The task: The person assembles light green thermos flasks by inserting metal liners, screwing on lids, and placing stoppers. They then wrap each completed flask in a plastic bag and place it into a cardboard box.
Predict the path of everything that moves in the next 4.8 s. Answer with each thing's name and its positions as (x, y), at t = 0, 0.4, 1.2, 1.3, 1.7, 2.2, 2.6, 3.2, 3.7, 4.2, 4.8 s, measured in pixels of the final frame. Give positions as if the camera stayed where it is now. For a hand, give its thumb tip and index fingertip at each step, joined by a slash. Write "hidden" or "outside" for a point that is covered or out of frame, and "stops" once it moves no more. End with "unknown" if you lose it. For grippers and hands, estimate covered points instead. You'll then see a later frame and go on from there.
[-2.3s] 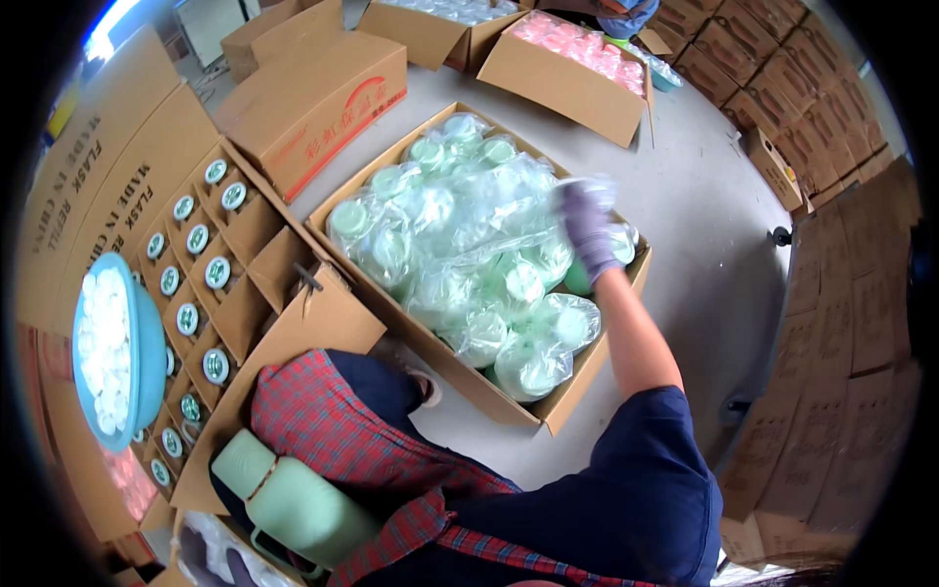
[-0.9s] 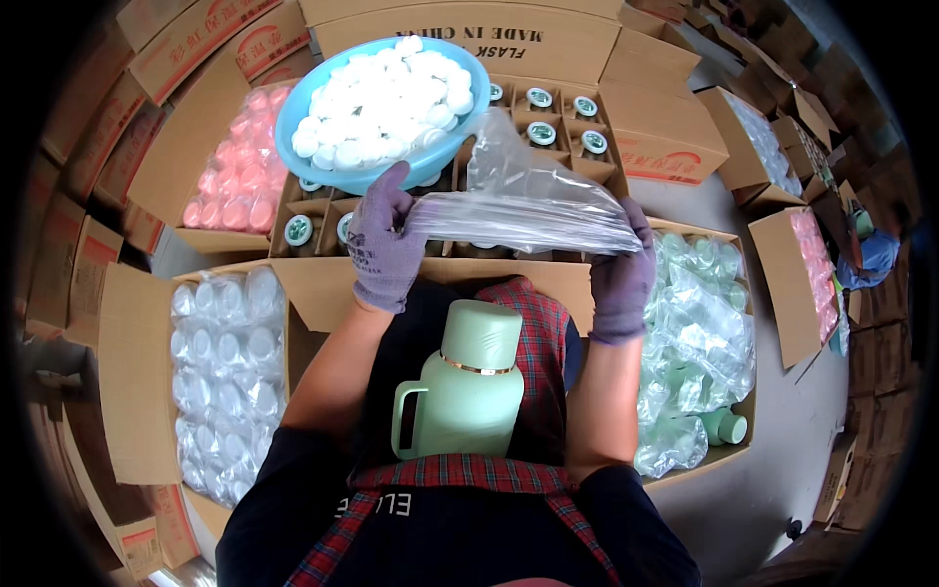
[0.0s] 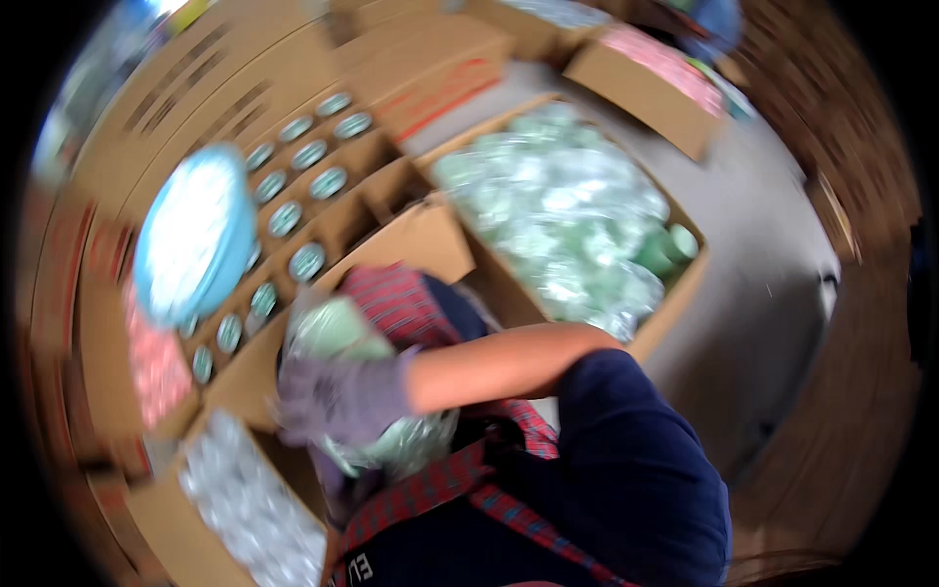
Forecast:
light green thermos flask: (370, 399) (609, 272) (648, 271) stops
clear plastic bag: (379, 414) (595, 256) (646, 271) stops
light green thermos flask: (656, 254) (656, 254) (656, 254) (656, 254) (664, 265) (681, 214) (353, 411) (358, 397) (345, 389) stops
round green thermos base cap: hidden hidden hidden hidden hidden (643, 196) (299, 367) (314, 350) (298, 339) (283, 297) (275, 291)
light green cup lid: (678, 244) (678, 244) (678, 244) (678, 244) (685, 259) (731, 242) hidden hidden hidden hidden hidden
left hand: (371, 452)/(350, 422) (384, 441)/(375, 413) (296, 357)/(297, 336) (270, 358)/(272, 339) (252, 357)/(253, 343) (343, 375)/(337, 340) (307, 419)/(286, 373) (284, 393)/(293, 361) (301, 397)/(295, 329) (272, 313)/(263, 297) (276, 309)/(253, 280)
right hand: (324, 433)/(292, 429) (635, 266)/(631, 234) (605, 290)/(604, 286) (626, 273)/(625, 269) (660, 235)/(663, 241) (710, 194)/(715, 194) (399, 358)/(389, 342) (380, 348)/(374, 287) (344, 309)/(325, 283) (303, 300)/(274, 272) (287, 290)/(278, 251)

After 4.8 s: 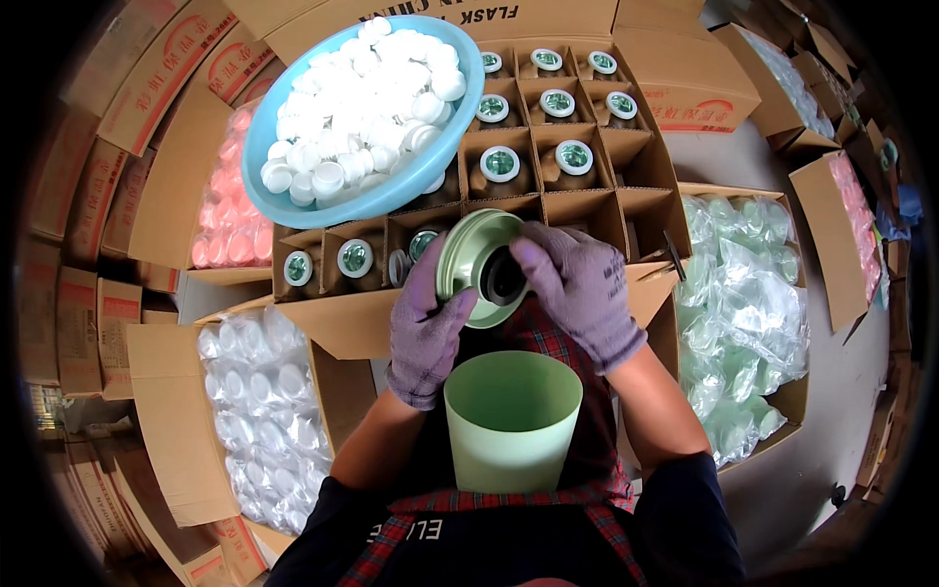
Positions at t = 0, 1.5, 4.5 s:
round green thermos base cap: (486, 269) (425, 255) (462, 339)
silvery flask liner: hidden (508, 228) (515, 416)
left hand: (474, 291)/(453, 225) (469, 295)/(397, 215) (430, 366)/(431, 308)
right hand: (503, 278)/(513, 214) (511, 250)/(500, 185) (519, 364)/(503, 323)

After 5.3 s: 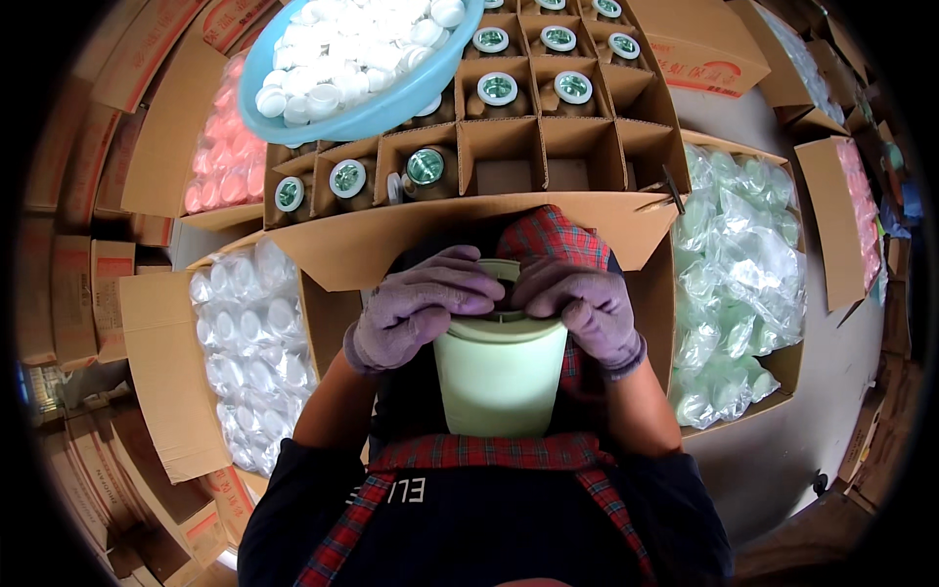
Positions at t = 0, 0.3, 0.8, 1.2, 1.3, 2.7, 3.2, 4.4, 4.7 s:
light green thermos flask: (499, 374) (504, 361) (505, 379) (516, 382) (528, 388) (501, 395) (520, 381) (502, 353) (502, 353)
round green thermos base cap: (500, 308) (513, 287) (510, 300) (515, 294) (512, 294) (496, 318) (504, 291) (498, 162) (490, 240)
left hand: (455, 322)/(484, 308) (458, 313)/(494, 284) (464, 340)/(498, 291) (510, 346)/(495, 293) (527, 343)/(500, 298) (492, 315)/(520, 277) (471, 359)/(510, 285) (403, 236)/(398, 181) (454, 273)/(485, 208)
right hand: (580, 318)/(535, 310) (591, 297)/(533, 290) (576, 305)/(527, 279) (573, 297)/(537, 277) (582, 284)/(547, 264) (546, 382)/(517, 282) (579, 294)/(540, 241) (528, 158)/(510, 146) (553, 251)/(526, 224)

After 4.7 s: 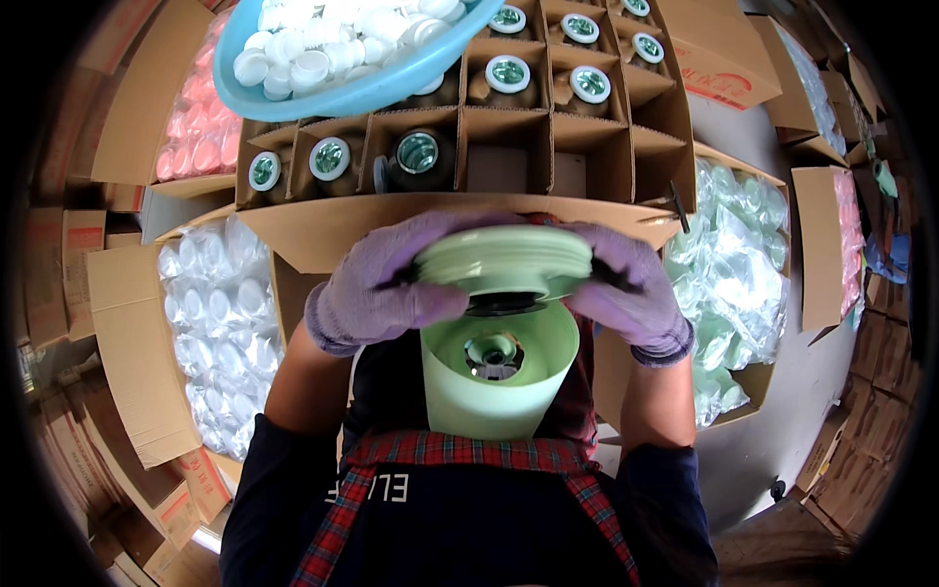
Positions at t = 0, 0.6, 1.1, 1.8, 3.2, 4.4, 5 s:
light green thermos flask: (494, 382) (488, 398) (487, 394) (504, 407) (480, 387) (488, 390) (501, 438)
round green thermos base cap: (503, 266) (504, 335) (498, 326) (495, 331) (497, 329) (496, 325) (559, 463)
left hand: (466, 311)/(495, 219) (439, 375)/(488, 345) (435, 321)/(472, 268) (499, 398)/(472, 321) (430, 313)/(449, 265) (442, 322)/(468, 239) (474, 415)/(460, 397)
right hand: (571, 285)/(540, 245) (587, 384)/(540, 347) (572, 390)/(523, 305) (589, 354)/(527, 336) (519, 476)/(516, 380) (530, 373)/(515, 306) (564, 492)/(576, 465)

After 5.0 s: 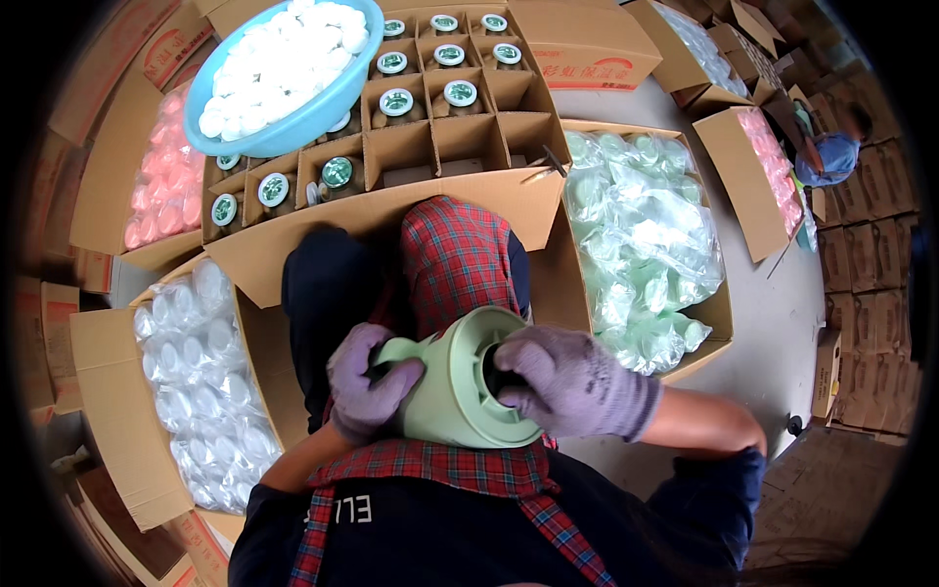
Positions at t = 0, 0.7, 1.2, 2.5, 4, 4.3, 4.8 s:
light green thermos flask: (448, 387) (422, 386) (436, 408) (406, 326) (246, 362) (271, 348) (417, 326)
round green thermos base cap: (496, 377) (466, 383) (479, 412) (399, 254) hidden hidden hidden
light green cup lid: hidden hidden hidden (415, 407) hidden (409, 314) (407, 107)
small pliers: (550, 164) (589, 125) (489, 410) (552, 167) (565, 165) stops
left hand: (411, 360)/(393, 344) (388, 359)/(408, 327) (413, 361)/(448, 340) (341, 394)/(371, 368) (267, 347)/(268, 345) (274, 342)/(279, 333) (365, 376)/(370, 363)
right hand: (506, 398)/(500, 357) (594, 125)/(594, 130) (523, 447)/(503, 438) (553, 155)/(558, 149) (404, 296)/(399, 290) (437, 314)/(435, 311) (342, 80)/(344, 52)

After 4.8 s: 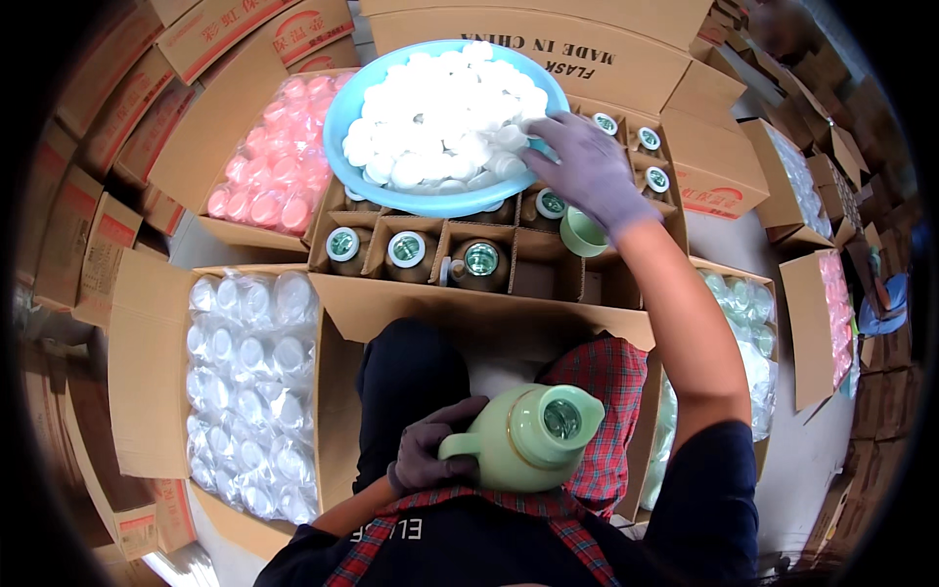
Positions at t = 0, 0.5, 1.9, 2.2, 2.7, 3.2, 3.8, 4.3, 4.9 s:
light green thermos flask: (525, 439) (509, 446) (518, 469) (534, 463) stops
silvery flask liner: (560, 420) (544, 433) hidden hidden hidden hidden hidden hidden hidden
light green cup lid: (585, 230) (585, 230) (569, 434) (566, 392) (581, 405) stops
white stopper: (514, 138) (579, 433) hidden hidden hidden hidden hidden hidden hidden
clear plastic bag: hidden hidden hidden hidden (738, 460) (723, 444) (719, 277) (671, 288) (627, 457)
left hand: (465, 472)/(464, 455) (455, 474)/(446, 457) (467, 479)/(473, 453) (477, 476)/(482, 440) (509, 416)/(519, 380) (589, 377)/(595, 309) (654, 244)/(640, 192) (542, 258)/(530, 204) (507, 396)/(518, 359)
right hand: (525, 165)/(532, 133) (580, 457)/(560, 409) (583, 480)/(615, 372) (560, 454)/(613, 394) (626, 372)/(620, 344) (691, 431)/(694, 430) (755, 180)/(741, 147) (659, 292)/(680, 264) (596, 422)/(593, 420)

